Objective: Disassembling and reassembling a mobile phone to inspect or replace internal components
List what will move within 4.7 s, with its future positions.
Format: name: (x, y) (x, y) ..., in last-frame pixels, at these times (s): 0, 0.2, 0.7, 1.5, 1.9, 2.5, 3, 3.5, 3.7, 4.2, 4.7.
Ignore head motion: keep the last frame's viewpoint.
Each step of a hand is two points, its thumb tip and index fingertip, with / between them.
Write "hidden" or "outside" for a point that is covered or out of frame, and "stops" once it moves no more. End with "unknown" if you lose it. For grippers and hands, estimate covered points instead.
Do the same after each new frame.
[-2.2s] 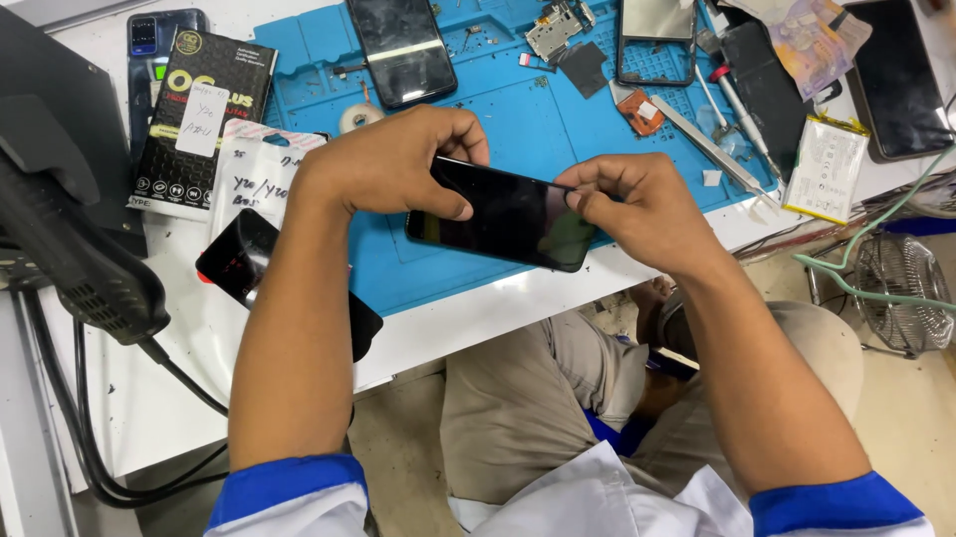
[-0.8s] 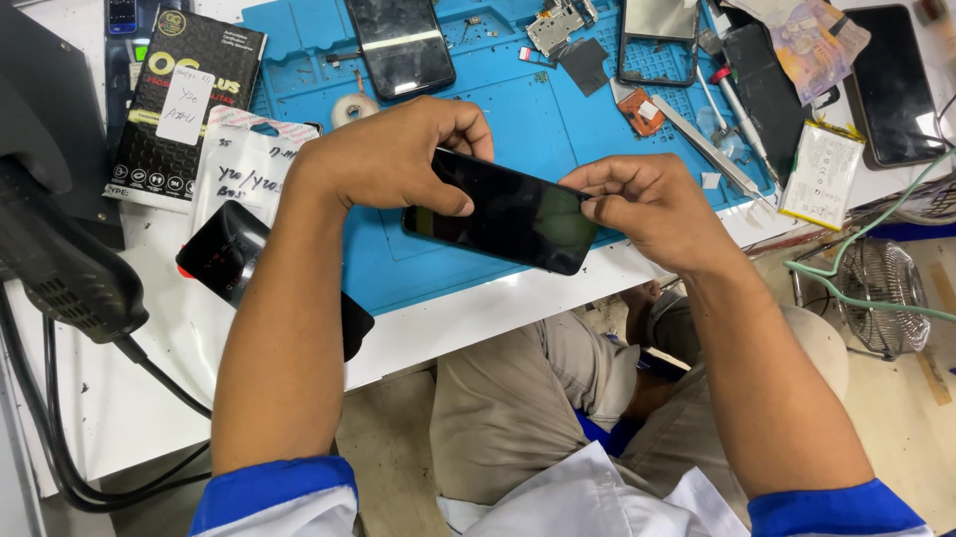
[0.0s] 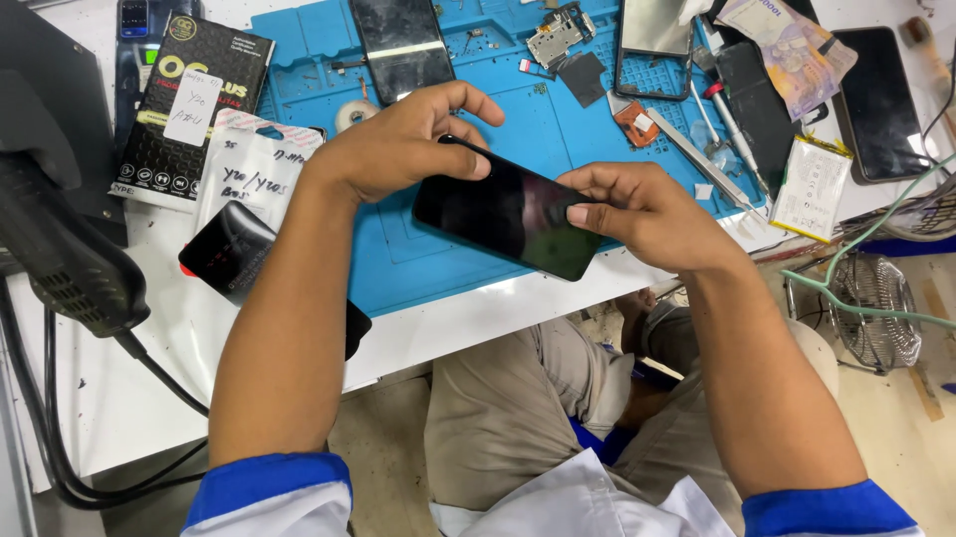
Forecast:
black smartphone with open back: (506, 209) (514, 197) (554, 109) (573, 116) (575, 126) (564, 125) (558, 96) (555, 117) (554, 138) (548, 119) (515, 89)
left hand: (483, 170)/(498, 128) (482, 115)/(495, 98) (525, 140)/(527, 140) outside (437, 300)/(430, 281) (509, 240)/(486, 198) (611, 126)/(497, 70) (610, 139)/(510, 71) (586, 150)/(537, 87) (558, 122)/(580, 87) (506, 75)/(552, 43)
right hand: (569, 213)/(544, 195) (579, 203)/(555, 185) (608, 162)/(599, 134) (613, 174)/(615, 142) (616, 189)/(624, 153) (603, 187)/(597, 152) (585, 172)/(587, 132) (556, 218)/(584, 169) (545, 236)/(578, 172) (553, 221)/(576, 157) (656, 115)/(654, 82)

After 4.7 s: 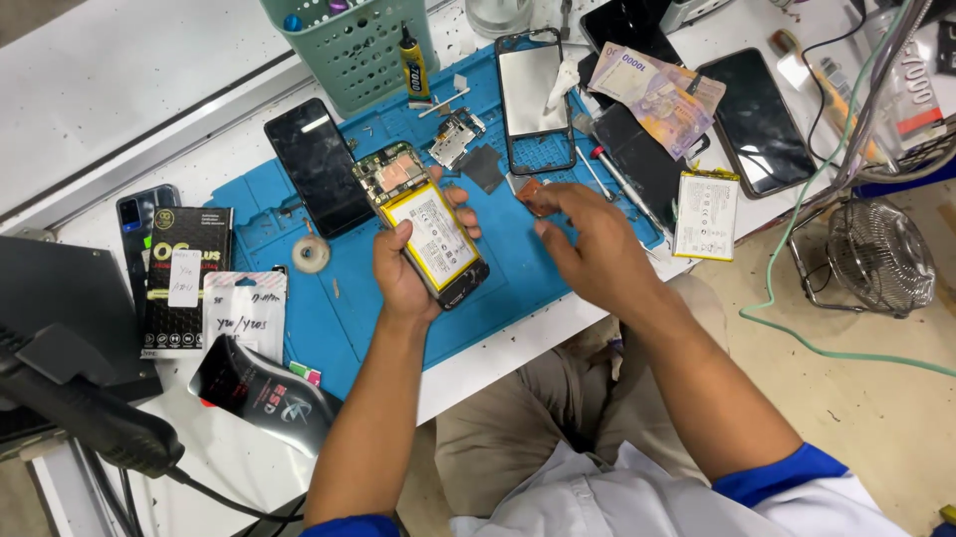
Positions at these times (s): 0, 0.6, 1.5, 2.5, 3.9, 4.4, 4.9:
black smartphone with open back: (421, 225) (416, 231) (409, 231) (404, 238) (426, 239) (428, 240) (443, 237)
black phone midframe with silver panel: (533, 101) (533, 101) (526, 85) (411, 228) (430, 236) (431, 240) (446, 238)
left hand: (408, 223)/(445, 176) (401, 231)/(435, 175) (387, 229)/(427, 176) (369, 218)/(429, 180) (410, 233)/(453, 211) (446, 248)/(466, 230) (434, 274)/(438, 278)
right hand: (535, 223)/(528, 196) (567, 100)/(564, 49) (556, 116)/(489, 81) (409, 255)/(437, 192) (415, 278)/(445, 202) (449, 252)/(476, 188) (461, 163)/(463, 122)

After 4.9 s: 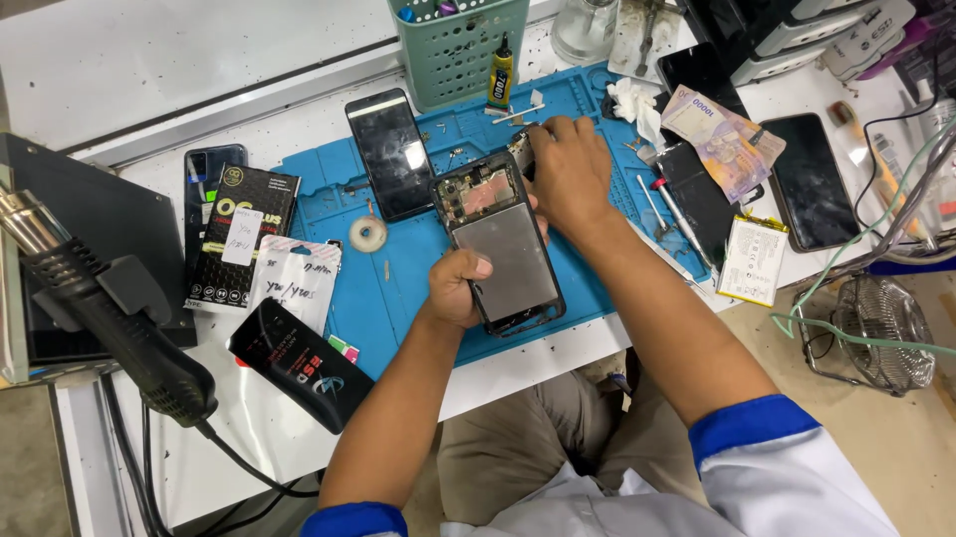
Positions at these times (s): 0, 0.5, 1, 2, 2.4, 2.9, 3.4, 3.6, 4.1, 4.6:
black smartphone with open back: (497, 242) (502, 252) (504, 252) (522, 261) (528, 265) (532, 269) (519, 264) (498, 246) stops
black phone midframe with silver panel: (500, 243) (505, 255) (506, 255) (534, 316) (536, 319) (538, 330) (537, 319) (524, 288) (528, 279) (549, 253)
metal motherboard cover with black flap: (523, 149) (573, 156) (519, 194) (519, 212) (525, 214) (530, 218) (512, 208) (486, 194) (474, 190) (477, 190)
left hand: (482, 276)/(485, 281) (493, 281)/(529, 236) (505, 280)/(521, 260) (522, 274)/(539, 257) (530, 273)/(545, 261) (534, 277)/(555, 262) (519, 254)/(552, 235) (501, 237)/(537, 213) (451, 204)/(526, 198) (460, 208)/(530, 198)
right hand: (523, 175)/(532, 137) (601, 124)/(585, 139) (558, 183)/(545, 178) (551, 207)/(560, 199) (556, 209)/(564, 206) (554, 212)/(572, 203) (567, 274)/(582, 240) (511, 354)/(563, 246) (536, 351)/(558, 251) (541, 327)/(575, 241)

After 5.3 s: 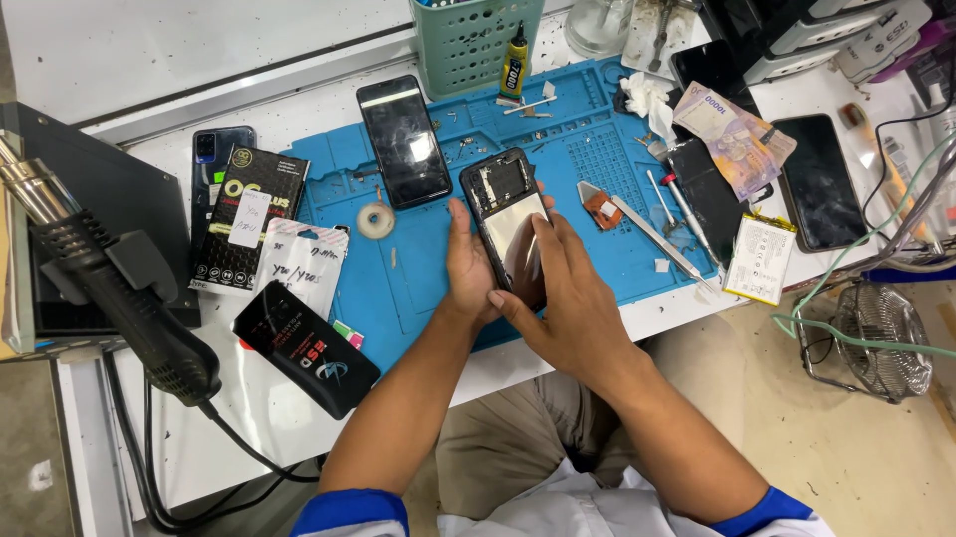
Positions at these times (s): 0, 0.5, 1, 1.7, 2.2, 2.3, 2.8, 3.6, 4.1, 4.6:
black smartphone with open back: (506, 234) (520, 236) (485, 217) (483, 214) (491, 219) (494, 221) (499, 225) (500, 222) (534, 247) (545, 259)
black phone midframe with silver panel: (509, 233) (521, 236) (486, 217) (485, 214) (492, 219) (495, 221) (501, 224) (502, 222) (534, 247) (545, 259)
metal motherboard cover with black flap: (497, 180) (507, 183) (457, 165) (456, 161) (465, 164) (468, 165) (479, 169) (470, 169) (529, 186) (545, 201)
left hand: (451, 210)/(541, 190) (498, 208)/(557, 199) (460, 201)/(493, 166) (448, 188)/(504, 159) (459, 190)/(512, 163) (460, 190)/(515, 165) (474, 194)/(531, 173) (467, 200)/(526, 175) (513, 204)/(539, 215) (553, 239)/(552, 218)
right hand: (490, 288)/(533, 211) (496, 305)/(537, 217) (529, 301)/(544, 268) (519, 295)/(512, 287) (554, 279)/(542, 279) (554, 283)/(543, 281) (574, 285)/(552, 287) (525, 313)/(523, 297) (582, 261)/(596, 302) (584, 254)/(592, 293)

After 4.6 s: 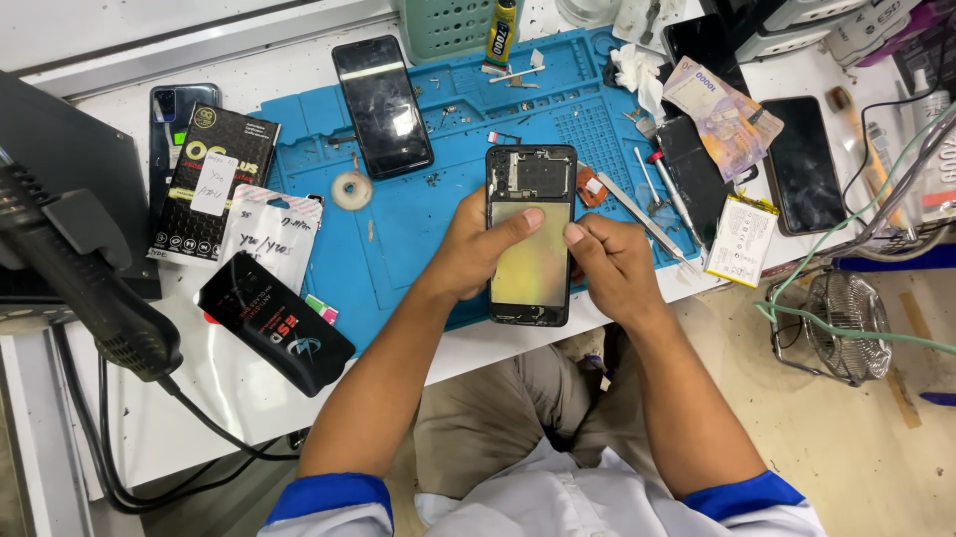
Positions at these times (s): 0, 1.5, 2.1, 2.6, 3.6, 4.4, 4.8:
black smartphone with open back: (530, 236) (533, 268) (535, 264) (537, 264) (522, 269) (524, 273) (516, 253)
black phone midframe with silver panel: (530, 236) (533, 268) (535, 264) (535, 264) (518, 269) (518, 272) (507, 252)
metal motherboard cover with black flap: (532, 175) (558, 210) (556, 204) (557, 199) hidden hidden hidden
left hand: (539, 214)/(539, 193) (564, 238)/(559, 240) (556, 230)/(557, 228) (547, 218)/(565, 219) (530, 225)/(572, 234) (527, 226)/(574, 243) (512, 210)/(564, 227)
right hand: (570, 231)/(577, 272) (588, 218)/(573, 254) (578, 238)/(572, 267) (556, 241)/(569, 286) (518, 262)/(538, 295) (516, 268)/(536, 293) (521, 257)/(530, 276)

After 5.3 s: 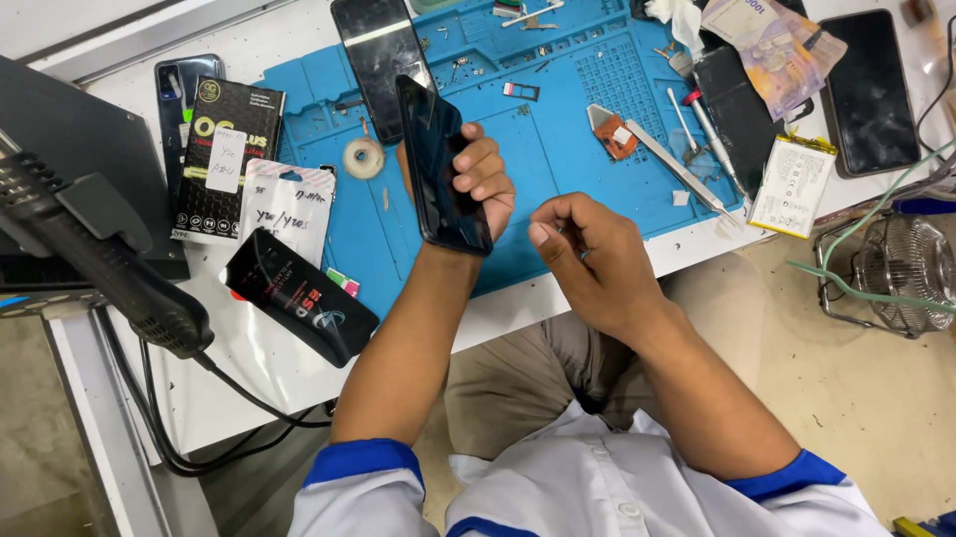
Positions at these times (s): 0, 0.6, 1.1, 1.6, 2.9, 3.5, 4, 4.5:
black smartphone with open back: (442, 167) (409, 161) (475, 142) (488, 150) (523, 159) (505, 157) (505, 157) (498, 152)
black phone midframe with silver panel: (436, 169) (406, 163) (475, 142) (489, 149) (530, 159) (512, 156) (513, 157) (506, 151)
metal motherboard cover with black flap: hidden hidden (417, 90) (460, 82) hidden hidden hidden hidden
left hand: (411, 139)/(467, 128) (378, 140)/(427, 121) (431, 116)/(455, 90) (447, 117)/(519, 113) (550, 149)/(517, 109) (544, 148)/(502, 108) (539, 144)/(508, 122) (516, 137)/(500, 136)
right hand: (537, 226)/(533, 229) (543, 235)/(540, 233) (563, 209)/(576, 189) (535, 230)/(535, 198) (565, 222)/(560, 211) (563, 234)/(550, 203) (562, 244)/(544, 193) (558, 244)/(533, 212)

